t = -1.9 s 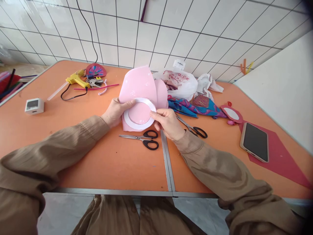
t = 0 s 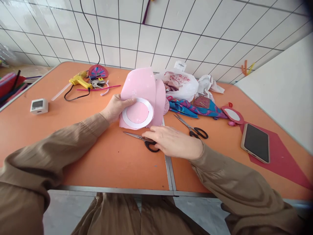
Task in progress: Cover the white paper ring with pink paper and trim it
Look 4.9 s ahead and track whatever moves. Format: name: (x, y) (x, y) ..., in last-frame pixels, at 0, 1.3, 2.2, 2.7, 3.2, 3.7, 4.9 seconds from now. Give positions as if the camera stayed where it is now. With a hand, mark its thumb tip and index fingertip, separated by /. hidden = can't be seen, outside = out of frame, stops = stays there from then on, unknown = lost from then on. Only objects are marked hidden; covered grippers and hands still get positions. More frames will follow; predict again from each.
white paper ring: (138, 113) (136, 113) (135, 113) (138, 117) (138, 119) stops
pink paper sheet: (142, 97) (141, 96) (141, 97) (144, 104) (144, 106) stops
small black-handled scissors: (145, 139) (127, 151) (175, 113) (168, 117) (167, 117) (165, 116) (164, 116)
left hand: (139, 99)/(137, 99) (138, 99)/(136, 99) (138, 100)/(137, 98) (141, 102)/(140, 103) (144, 105)/(141, 106) (146, 106)/(144, 107) (145, 107)/(141, 108)
right hand: (154, 144)/(148, 140) (138, 147)/(131, 145) (177, 120)/(166, 117) (168, 123)/(162, 122) (165, 123)/(159, 122) (165, 124)/(158, 122) (165, 125)/(157, 119)

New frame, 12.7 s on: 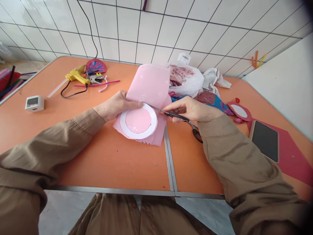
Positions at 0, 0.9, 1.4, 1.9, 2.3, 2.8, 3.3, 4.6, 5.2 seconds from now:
white paper ring: (138, 121) (138, 121) (138, 120) (136, 121) (137, 122) (136, 124) (133, 125) (126, 122) (131, 124)
pink paper sheet: (145, 104) (145, 102) (144, 103) (143, 105) (144, 105) (144, 104) (142, 112) (137, 113) (140, 114)
left hand: (146, 105)/(143, 105) (145, 105)/(143, 104) (145, 105)/(143, 103) (144, 105)/(141, 105) (144, 108)/(142, 107) (144, 109)/(144, 107) (143, 112)/(141, 111) (136, 111)/(134, 110) (142, 112)/(141, 110)
right hand: (169, 123)/(159, 115) (167, 123)/(158, 114) (167, 123)/(157, 113) (168, 124)/(157, 116) (166, 124)/(156, 116) (166, 125)/(156, 115) (165, 125)/(155, 115) (170, 122)/(165, 117) (139, 119)/(151, 122)

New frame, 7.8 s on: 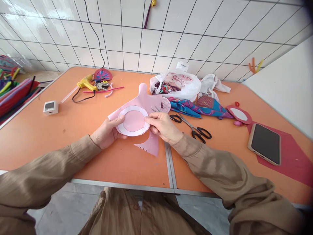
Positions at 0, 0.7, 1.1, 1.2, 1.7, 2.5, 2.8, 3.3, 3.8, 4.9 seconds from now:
left hand: (128, 115)/(134, 113) (126, 113)/(131, 111) (128, 114)/(123, 120) (126, 112)/(123, 119) (131, 122)/(131, 117) (130, 121)/(130, 116) (130, 121)/(130, 113) (130, 121)/(130, 112) (127, 117)/(128, 114) (125, 118)/(124, 118)

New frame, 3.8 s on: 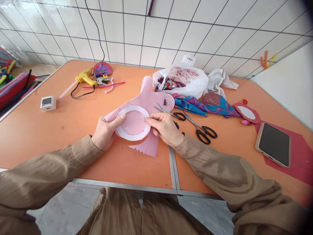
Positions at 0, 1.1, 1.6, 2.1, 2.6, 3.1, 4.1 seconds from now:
left hand: (128, 114)/(129, 111) (127, 115)/(126, 115) (126, 115)/(126, 113) (131, 117)/(134, 109) (134, 123)/(132, 115) (134, 123)/(133, 116) (126, 111)/(125, 120)

